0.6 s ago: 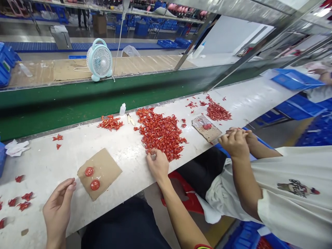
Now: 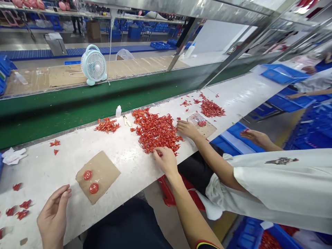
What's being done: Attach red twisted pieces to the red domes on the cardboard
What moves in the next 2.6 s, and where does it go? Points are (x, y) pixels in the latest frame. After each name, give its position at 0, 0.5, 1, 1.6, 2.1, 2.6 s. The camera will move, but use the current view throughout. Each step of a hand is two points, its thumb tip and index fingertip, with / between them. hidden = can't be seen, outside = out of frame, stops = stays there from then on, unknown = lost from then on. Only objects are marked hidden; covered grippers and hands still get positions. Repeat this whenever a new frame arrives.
right hand: (155, 150)/(153, 151) (153, 151)/(151, 152) (151, 151)/(149, 153) (151, 149)/(152, 152) (162, 156)/(161, 157) (156, 157)/(154, 156)

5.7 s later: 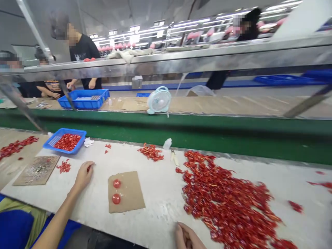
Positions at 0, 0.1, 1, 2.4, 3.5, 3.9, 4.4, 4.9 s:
small red dome piece: hidden hidden hidden hidden (107, 169) (101, 177) (102, 187) (104, 186)
red twisted piece: hidden hidden hidden (156, 184) (130, 186) (121, 191) (125, 190) (127, 180)
left hand: (93, 166)/(95, 164) (96, 168)/(99, 165) (101, 169)/(103, 166) (103, 168)/(104, 165) (108, 170)/(109, 168) (104, 179)/(105, 174) (103, 190)/(104, 185) (105, 186)/(106, 182)

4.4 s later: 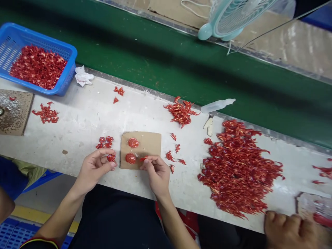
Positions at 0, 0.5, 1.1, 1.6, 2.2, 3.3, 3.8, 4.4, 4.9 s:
small red dome piece: (111, 158) (116, 156) (118, 152) (129, 148) (137, 152) (165, 167) (228, 207) hidden hidden
red twisted piece: (143, 159) (148, 149) (141, 140) (143, 147) (140, 151) (167, 166) hidden hidden hidden
small red dome piece: hidden hidden hidden hidden hidden hidden (115, 134) (124, 149) (135, 159)
left hand: (114, 162)/(114, 154) (116, 158)/(117, 151) (120, 154)/(122, 148) (128, 153)/(129, 143) (136, 157)/(136, 150) (119, 149)/(127, 139) (112, 137)/(114, 132) (123, 152)/(122, 147) (134, 163)/(135, 158)
right hand: (146, 158)/(145, 161) (149, 147)/(149, 150) (140, 138)/(141, 143) (146, 143)/(145, 149) (144, 149)/(142, 150) (168, 167)/(177, 170) (216, 192)/(226, 200) (202, 178)/(202, 179) (176, 166)/(174, 169)

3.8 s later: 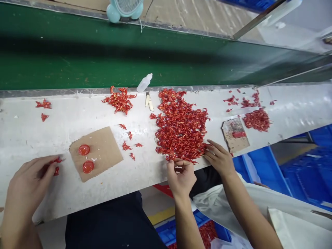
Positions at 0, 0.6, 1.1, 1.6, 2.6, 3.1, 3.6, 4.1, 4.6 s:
small red dome piece: (58, 160) (60, 178) (76, 181) (60, 185) (68, 175) (65, 174) (67, 179) (65, 181) (72, 180)
red twisted piece: (132, 156) (132, 156) (132, 155) (91, 151) (87, 161) (87, 153) (81, 169) (78, 172) (85, 171)
left hand: (56, 164)/(56, 158) (61, 180)/(56, 176) (77, 185)/(74, 180) (60, 191)/(58, 180) (67, 182)/(64, 172) (66, 181)/(66, 172) (66, 185)/(65, 174) (66, 186)/(61, 177) (72, 188)/(66, 180)
right hand: (168, 160)/(176, 164) (151, 158)/(153, 158) (129, 159)/(130, 161) (90, 145)/(85, 148) (78, 162)/(85, 165) (77, 156)/(84, 157) (69, 170)/(78, 173) (64, 176)/(72, 176) (75, 180)/(79, 175)

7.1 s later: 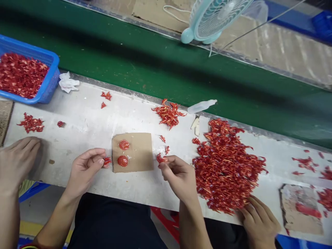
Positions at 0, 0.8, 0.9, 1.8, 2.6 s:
small red dome piece: (106, 161) (100, 166) (97, 165) (113, 162) (117, 162)
red twisted piece: (163, 160) (129, 143) (129, 144) (133, 153) (122, 159)
left hand: (104, 160)/(103, 151) (98, 169)/(98, 164) (97, 166)/(99, 159) (110, 164)/(110, 160) (116, 166)/(116, 158)
right hand: (161, 161)/(160, 164) (127, 145)/(129, 146) (128, 146)/(129, 146) (130, 150)/(134, 154) (122, 159)/(122, 161)

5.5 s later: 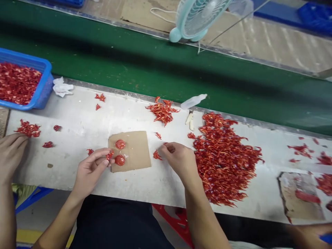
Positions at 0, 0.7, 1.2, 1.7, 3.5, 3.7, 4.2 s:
small red dome piece: (109, 157) (109, 154) (107, 154) (115, 158) (213, 205) hidden hidden
red twisted piece: (158, 154) (124, 145) (121, 150) (119, 155) (215, 206) hidden hidden
small red dome piece: (91, 151) (91, 151) (91, 151) (91, 151) (92, 147) (98, 149) (99, 150)
left hand: (108, 160)/(109, 152) (108, 160)/(111, 152) (105, 157)/(108, 150) (114, 161)/(114, 153) (94, 152)/(94, 142) (98, 149)/(99, 145) (100, 154)/(98, 145)
right hand: (165, 147)/(164, 151) (121, 145)/(124, 148) (120, 145)/(123, 151) (119, 153)/(120, 155) (210, 205)/(222, 213) (210, 200)/(219, 207) (209, 190)/(214, 195)

